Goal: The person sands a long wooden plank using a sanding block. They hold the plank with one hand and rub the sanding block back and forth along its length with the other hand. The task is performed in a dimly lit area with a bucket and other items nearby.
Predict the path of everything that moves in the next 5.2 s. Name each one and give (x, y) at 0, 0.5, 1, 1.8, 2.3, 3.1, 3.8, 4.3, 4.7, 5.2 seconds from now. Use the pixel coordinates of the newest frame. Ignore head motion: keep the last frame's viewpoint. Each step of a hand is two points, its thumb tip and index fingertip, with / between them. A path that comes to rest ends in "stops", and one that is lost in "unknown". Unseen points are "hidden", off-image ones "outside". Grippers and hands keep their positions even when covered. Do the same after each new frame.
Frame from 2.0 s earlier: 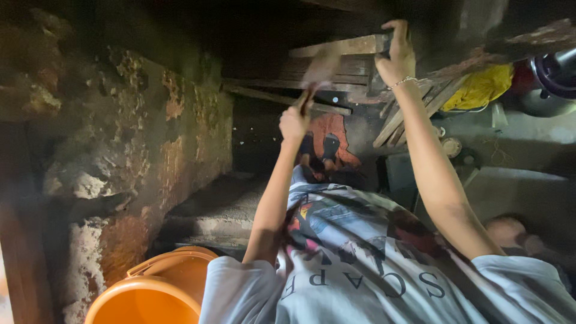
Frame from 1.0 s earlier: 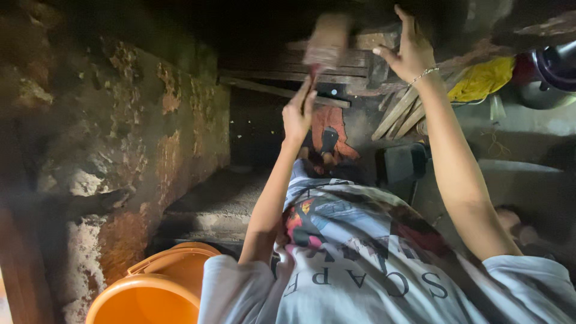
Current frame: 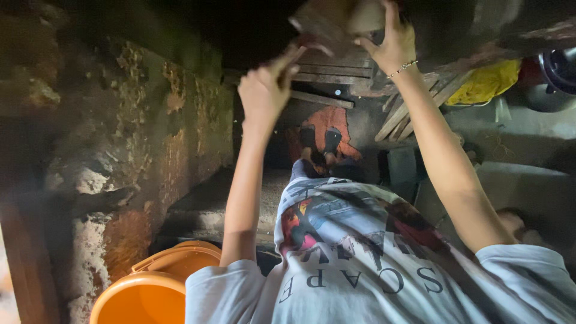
wide paintbrush with red handle: (315, 34) (308, 81) (317, 71) (315, 66) (309, 70) (339, 65) (304, 76) (319, 64) (288, 78) (303, 74)
long wooden plank: (353, 20) (354, 29) (356, 42) (353, 49) (355, 41) (358, 46) (355, 55) (354, 59) (349, 57) (353, 62)
left hand: (289, 73)/(285, 58) (306, 94)/(301, 86) (314, 98)/(311, 88) (300, 83)/(296, 71) (307, 91)/(302, 80) (318, 91)/(316, 79) (300, 98)/(295, 88) (308, 91)/(304, 80) (289, 92)/(283, 84) (300, 101)/(294, 93)
right hand: (362, 38)/(377, 3) (393, 39)/(411, 2) (405, 51)/(433, 17) (396, 68)/(403, 20) (409, 59)/(405, 36) (396, 61)/(407, 15) (401, 74)/(407, 39) (385, 80)/(395, 37) (388, 79)/(396, 42) (392, 88)/(405, 60)

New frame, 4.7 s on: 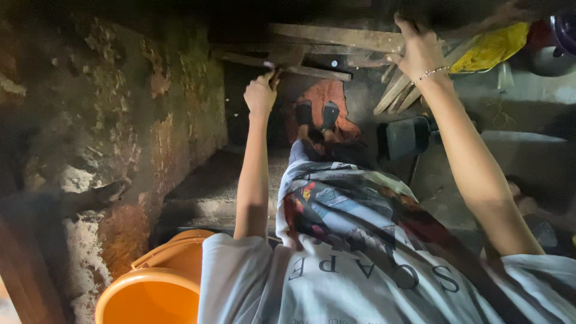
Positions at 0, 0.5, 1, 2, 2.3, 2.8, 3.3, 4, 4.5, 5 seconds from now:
wide paintbrush with red handle: (283, 63) (298, 58) (310, 66) (302, 66) (301, 72) (296, 71) (316, 87) (238, 55) (239, 69) (312, 88)
long wooden plank: (347, 37) (351, 41) (363, 49) (345, 69) (354, 82) (355, 103) (349, 82) (312, 88) (292, 86) (347, 86)
left hand: (285, 78)/(278, 70) (297, 88)/(290, 79) (302, 102)/(298, 89) (309, 87)/(319, 95) (302, 104)/(290, 99) (290, 93)/(280, 90) (295, 106)/(287, 98) (253, 61)/(271, 51) (258, 74)/(272, 75) (290, 110)/(280, 102)
right hand: (389, 58)/(397, 16) (394, 67)/(407, 35) (409, 63)/(415, 61) (357, 96)/(357, 100) (372, 115)/(378, 104) (391, 147)/(396, 128) (375, 113)/(378, 80) (374, 146)/(376, 111) (339, 133)/(339, 120) (357, 120)/(368, 94)

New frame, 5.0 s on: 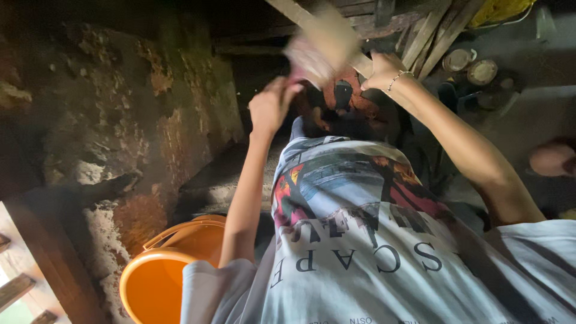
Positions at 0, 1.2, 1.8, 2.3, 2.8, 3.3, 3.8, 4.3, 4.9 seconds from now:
wide paintbrush with red handle: (311, 59) (275, 57) (330, 79) (332, 77) (276, 69) (266, 82) (283, 49) (297, 55) (314, 59)
long wooden plank: (351, 56) (366, 72) (375, 74) (373, 75) (374, 82) (383, 81) (373, 84) (398, 84) (391, 85)
left hand: (290, 86)/(279, 78) (275, 80)/(260, 83) (297, 98)/(288, 92) (308, 92)/(297, 87) (283, 84)/(265, 91) (277, 89)/(256, 94) (281, 77)/(270, 85) (293, 85)/(284, 86) (296, 79)/(286, 82)
right hand: (364, 91)/(375, 63) (375, 98)/(382, 65) (386, 92)/(388, 66) (380, 98)/(386, 75) (385, 93)/(387, 65) (400, 88)/(398, 62) (394, 103)/(396, 73) (409, 90)/(382, 90) (406, 96)/(389, 106)

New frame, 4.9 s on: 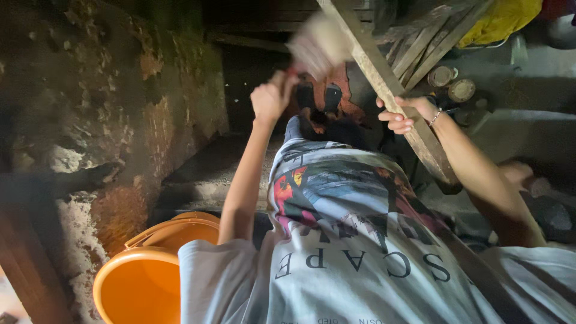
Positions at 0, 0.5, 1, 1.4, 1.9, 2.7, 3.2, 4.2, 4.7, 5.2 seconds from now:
wide paintbrush with red handle: (311, 56) (247, 28) (270, 24) (310, 58) (295, 54) (321, 69) (328, 52) (256, 30) (236, 48) (259, 55)
long wooden plank: (385, 86) (339, 78) (343, 66) (364, 65) (364, 68) (377, 75) (387, 68) (391, 60) (406, 47) (405, 58)
left hand: (291, 75)/(281, 77) (290, 40)/(291, 57) (289, 53)/(291, 63) (294, 81)/(279, 72) (285, 78)/(276, 77) (300, 77)/(287, 76) (306, 70)/(295, 65) (264, 54)/(254, 49) (251, 59)/(233, 68) (257, 64)/(254, 72)
right hand: (399, 98)/(382, 107) (376, 124)/(367, 118) (348, 99)/(352, 92) (364, 82)/(369, 74) (371, 91)/(382, 67) (376, 93)/(386, 64) (377, 77)/(391, 54) (392, 65)/(404, 48) (412, 54)/(417, 38) (411, 62)/(416, 49)

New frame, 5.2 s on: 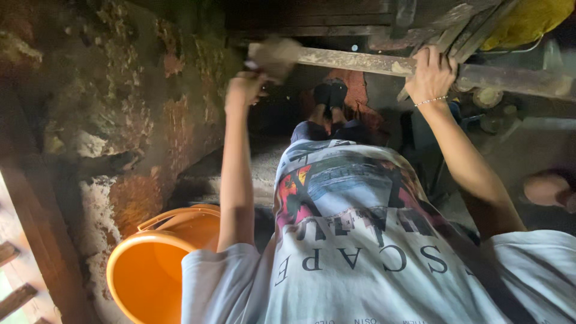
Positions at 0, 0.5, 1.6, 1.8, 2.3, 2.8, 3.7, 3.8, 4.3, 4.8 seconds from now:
wide paintbrush with red handle: (266, 63) (312, 54) (327, 70) (253, 49) (266, 55) (260, 50) (316, 77) (279, 63) (278, 67) (275, 59)
long wooden plank: (409, 68) (386, 63) (382, 85) (383, 89) (337, 86) (335, 75) (382, 84) (387, 86) (400, 97) (395, 102)
left hand: (265, 71)/(261, 79) (302, 69)/(294, 68) (302, 84)/(295, 76) (256, 65)/(249, 61) (296, 56)/(299, 72) (282, 66)/(285, 75) (307, 94)/(288, 91) (281, 81)/(262, 88) (278, 81)/(261, 92) (274, 72)/(269, 84)
right hand: (415, 72)/(420, 59) (392, 83)/(406, 74) (387, 70)/(375, 106) (394, 81)/(382, 118) (369, 107)/(362, 127) (335, 85)/(331, 97) (360, 87)/(380, 73) (364, 88)/(383, 72) (375, 102)/(395, 84) (358, 104)/(382, 83)

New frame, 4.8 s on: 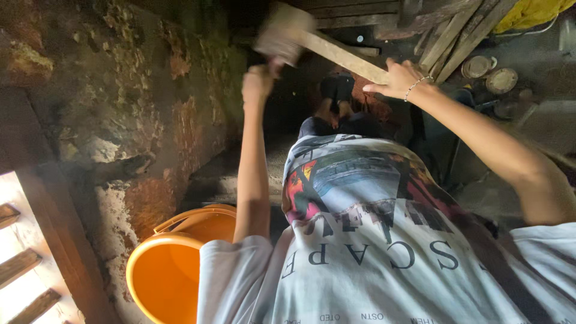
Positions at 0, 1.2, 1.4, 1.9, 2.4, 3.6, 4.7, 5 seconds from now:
wide paintbrush with red handle: (279, 47) (318, 69) (307, 64) (339, 73) (306, 37) (290, 30) (338, 55) (270, 61)
long wooden plank: (405, 88) (363, 84) (376, 86) (388, 83) (402, 87) (404, 81) (429, 92) (435, 93)
left hand: (278, 60)/(274, 73) (308, 89)/(303, 84) (300, 80)/(287, 80) (326, 86)/(311, 83) (295, 61)/(289, 60) (292, 62)/(283, 54) (303, 81)/(298, 79) (267, 74)/(260, 79)
right hand: (366, 92)/(391, 69) (358, 103)/(372, 85) (368, 100)/(382, 82) (380, 96)/(395, 69) (393, 101)/(409, 84) (394, 95)/(401, 88) (400, 91)/(408, 77) (401, 92)/(411, 70)

